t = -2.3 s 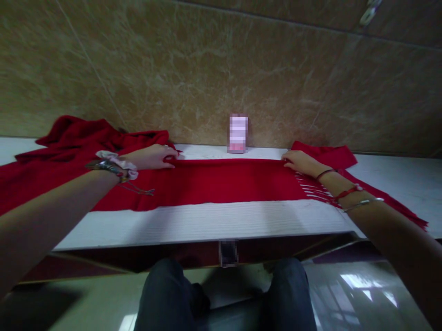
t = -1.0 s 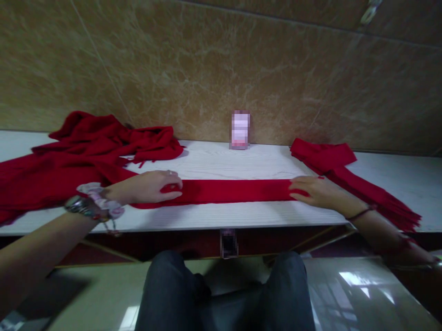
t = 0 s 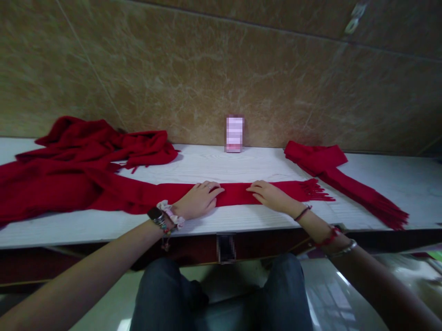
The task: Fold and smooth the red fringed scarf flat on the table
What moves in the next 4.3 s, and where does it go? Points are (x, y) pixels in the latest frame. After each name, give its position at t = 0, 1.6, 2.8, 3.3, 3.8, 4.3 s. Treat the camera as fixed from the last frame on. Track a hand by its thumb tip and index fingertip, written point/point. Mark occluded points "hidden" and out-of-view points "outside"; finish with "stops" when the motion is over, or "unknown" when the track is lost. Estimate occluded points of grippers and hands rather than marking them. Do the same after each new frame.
left hand: (216, 199)/(224, 192) (220, 197)/(213, 187) (229, 197)/(236, 187) (216, 196)/(224, 188) stops

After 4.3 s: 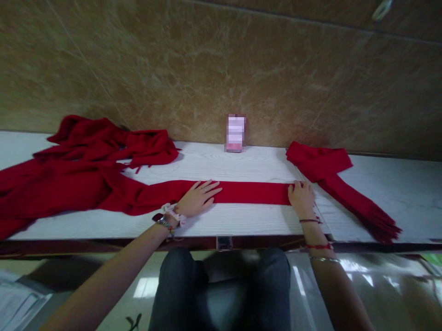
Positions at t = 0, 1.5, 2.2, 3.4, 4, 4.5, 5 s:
red fringed scarf: (174, 191) (174, 191) (183, 189) (186, 189) (185, 189) (182, 189) (181, 189)
left hand: (213, 199)/(222, 190) (214, 198)/(221, 189) (244, 199)/(249, 189) stops
right hand: (293, 185)/(295, 183) (287, 195)/(284, 189) (275, 190)/(272, 184) (281, 195)/(276, 184) (280, 185)/(276, 176) (286, 198)/(284, 177) (297, 185)/(300, 178)

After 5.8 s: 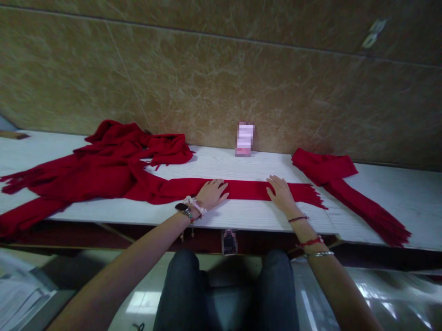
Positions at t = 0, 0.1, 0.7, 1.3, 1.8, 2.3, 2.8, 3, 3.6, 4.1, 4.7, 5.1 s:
left hand: (227, 194)/(228, 186) (227, 190)/(230, 184) (224, 189)/(227, 182) (224, 189)/(230, 182) (224, 188)/(229, 182) (224, 189)/(230, 182) (223, 188)/(229, 183) (225, 188)/(230, 183) (221, 187)/(227, 182) (223, 190)/(230, 187) (211, 182)/(229, 176) (207, 189)/(223, 183)
right hand: (267, 188)/(265, 181) (264, 191)/(260, 184) (246, 188)/(243, 183) (248, 186)/(250, 178) (240, 190)/(238, 180) (262, 182)/(262, 173) (265, 185)/(263, 177) (280, 186)/(278, 179) (243, 187)/(239, 178) (246, 192)/(237, 182) (252, 185)/(238, 182) (253, 188)/(238, 187)

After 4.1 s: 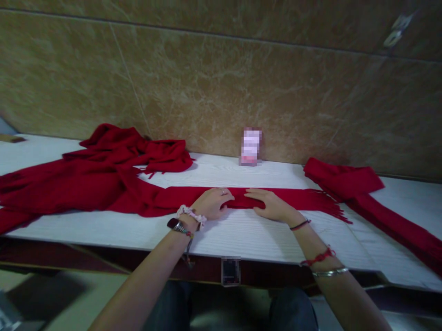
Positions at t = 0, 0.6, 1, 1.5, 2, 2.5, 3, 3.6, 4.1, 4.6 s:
red fringed scarf: (188, 197) (184, 195) (182, 194) (180, 191) (180, 190) (182, 192) (182, 189) (188, 196) stops
left hand: (226, 204)/(234, 200) (211, 194)/(233, 187) (207, 201)/(226, 194) (206, 202)/(220, 198) (195, 199)/(213, 195) (212, 200)/(229, 197) (212, 202)/(230, 199) (251, 204)/(259, 197) (251, 204)/(252, 190) (251, 204)/(252, 190)
right hand: (253, 207)/(243, 195) (260, 199)/(243, 194) (261, 202)/(243, 200) (264, 200)/(249, 198) (285, 199)/(268, 197) (282, 205)/(265, 203) (283, 205)/(268, 201) (298, 204)/(278, 202) (267, 194)/(262, 184) (286, 191)/(283, 180)

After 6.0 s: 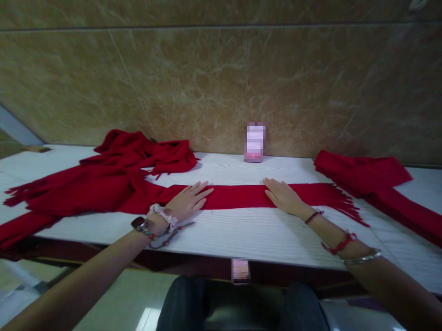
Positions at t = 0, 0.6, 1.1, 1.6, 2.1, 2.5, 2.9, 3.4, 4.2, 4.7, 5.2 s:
red fringed scarf: (177, 191) (177, 195) (181, 198) (177, 197) (186, 196) (185, 198) (189, 199) (178, 197) (176, 196) stops
left hand: (205, 200)/(213, 191) (210, 196)/(211, 190) (230, 202)/(227, 191) (218, 204)/(213, 191) (177, 203)/(191, 199) (170, 213)/(188, 205) (187, 209)/(192, 199) (214, 205)/(219, 191) (216, 197)/(208, 189) (214, 198)/(215, 186) unknown
right hand: (266, 193)/(262, 183) (266, 193)/(262, 184) (266, 194)/(262, 185) (252, 192)/(249, 180) (231, 205)/(222, 202) (235, 204)/(221, 204) (234, 211)/(219, 208) (233, 204)/(228, 190) (234, 204)/(227, 192) (234, 203)/(226, 193) (281, 193)/(275, 183)

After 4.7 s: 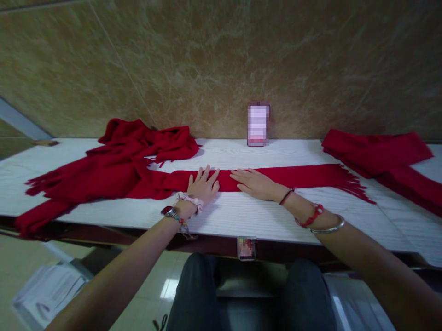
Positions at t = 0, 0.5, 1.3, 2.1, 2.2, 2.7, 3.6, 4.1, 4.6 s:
right hand: (237, 186)/(229, 177) (285, 176)/(279, 166) (242, 182)/(238, 170) (273, 168)/(272, 156) (255, 179)/(251, 166) (305, 174)/(303, 165) (234, 191)/(229, 178) (247, 195)/(243, 181) (254, 193)/(244, 185)

